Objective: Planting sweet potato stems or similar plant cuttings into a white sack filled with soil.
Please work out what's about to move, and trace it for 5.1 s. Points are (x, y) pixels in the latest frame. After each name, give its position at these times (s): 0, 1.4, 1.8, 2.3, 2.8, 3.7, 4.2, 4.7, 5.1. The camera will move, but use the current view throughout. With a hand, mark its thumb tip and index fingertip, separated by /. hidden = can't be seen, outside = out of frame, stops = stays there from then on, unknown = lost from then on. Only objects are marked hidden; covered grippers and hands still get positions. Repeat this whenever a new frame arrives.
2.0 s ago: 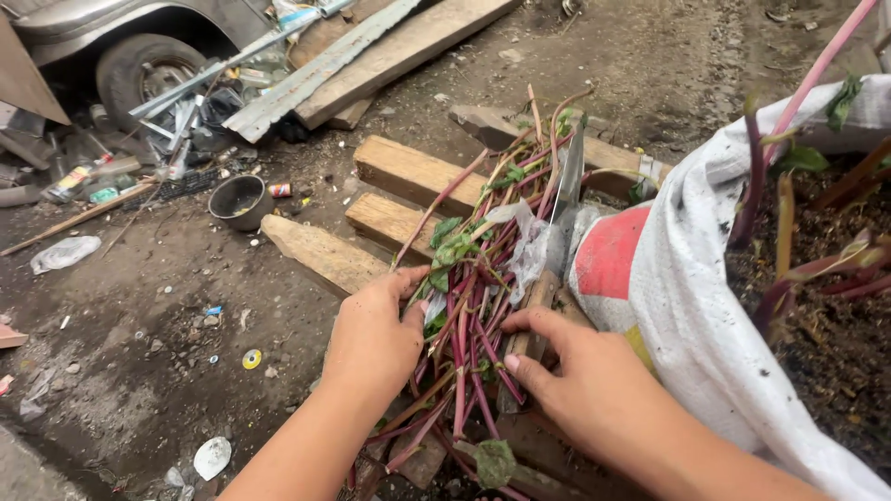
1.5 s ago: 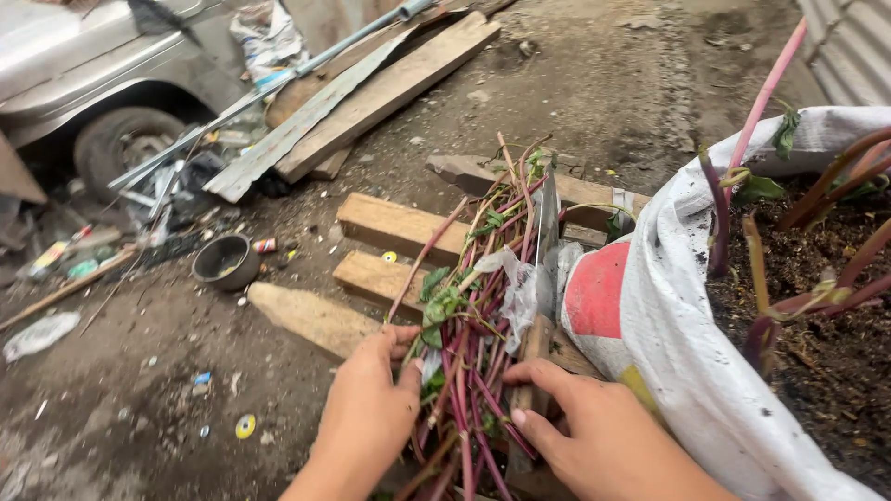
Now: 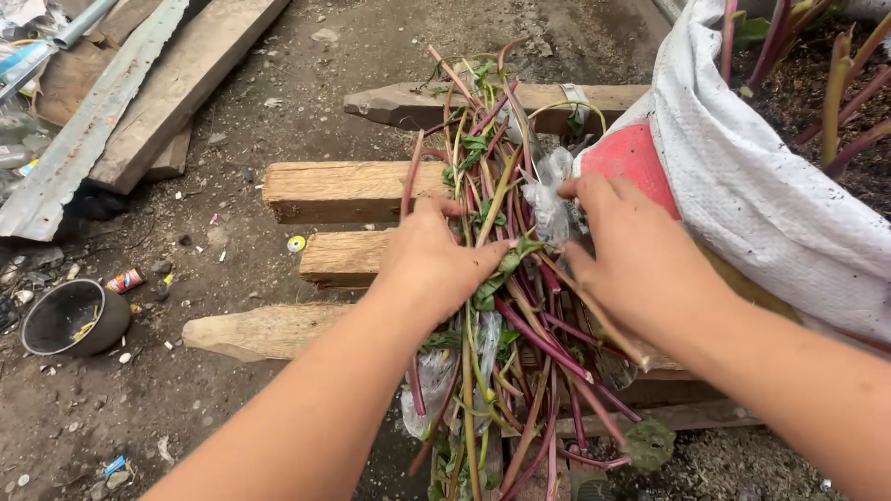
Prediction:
large knife with wooden handle: (564, 250) (590, 220) (594, 190) (637, 187) (590, 154) (579, 245) stops
long green and purple stem cutting: hidden (435, 193) (426, 218) (430, 213) (416, 194) (446, 100) (543, 75) (621, 108) (578, 97)
crumpled clear plastic bag: (548, 199) (541, 207) (549, 196) (590, 191) (567, 196) (595, 200) (622, 204) stops
left hand: (508, 248)/(449, 217) (436, 223)/(424, 230) (433, 241)/(398, 201) (461, 247)/(441, 242) (418, 130)/(421, 123) (405, 26)/(409, 5) (524, 204)/(535, 230) (531, 338)/(533, 259) (410, 155)/(416, 174)
right hand: (568, 247)/(567, 198) (584, 225)/(584, 237) (547, 224)/(581, 222) (606, 229)/(630, 202) (559, 189)/(562, 188) (471, 169)/(455, 178) (555, 54)/(547, 59) outside (619, 50)/(603, 64)

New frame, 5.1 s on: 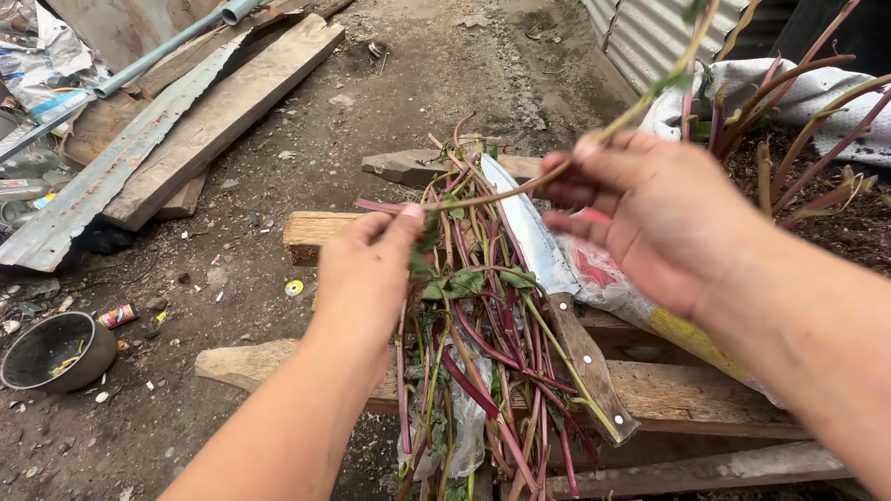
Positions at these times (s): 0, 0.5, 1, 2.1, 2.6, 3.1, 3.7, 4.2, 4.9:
large knife with wooden handle: (557, 289) (557, 289) (557, 289) (552, 266) (530, 262) (519, 277) (519, 290) (515, 297) (514, 303)
long green and purple stem cutting: (557, 170) (569, 160) (440, 191) (431, 207) (465, 228) (491, 274) (483, 289) (475, 299) (461, 315)
left hand: (417, 209)/(421, 225) (367, 204)/(334, 187) (440, 196)/(449, 184) (432, 183)/(435, 167) (474, 215)/(479, 201) (496, 239)/(498, 252) (491, 252)/(488, 262) (481, 254)/(476, 261) (470, 269)/(463, 272)
right hand: (588, 136)/(576, 146) (565, 159)/(560, 163) (530, 262)/(541, 253) (548, 249)/(531, 220) (510, 144)/(486, 217) (491, 197)/(485, 253) (488, 209)/(506, 275) (493, 206)/(512, 288) (493, 235)/(528, 308)

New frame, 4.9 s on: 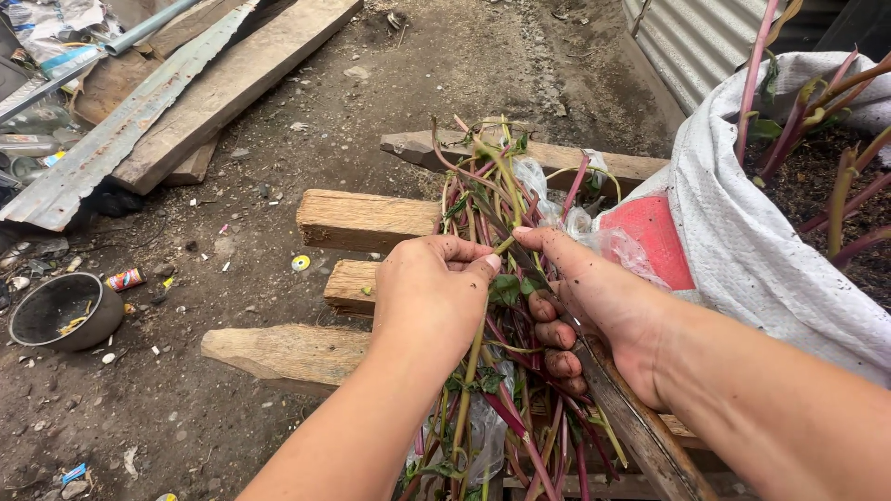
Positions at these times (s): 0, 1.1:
long green and purple stem cutting: (482, 313) (471, 287)

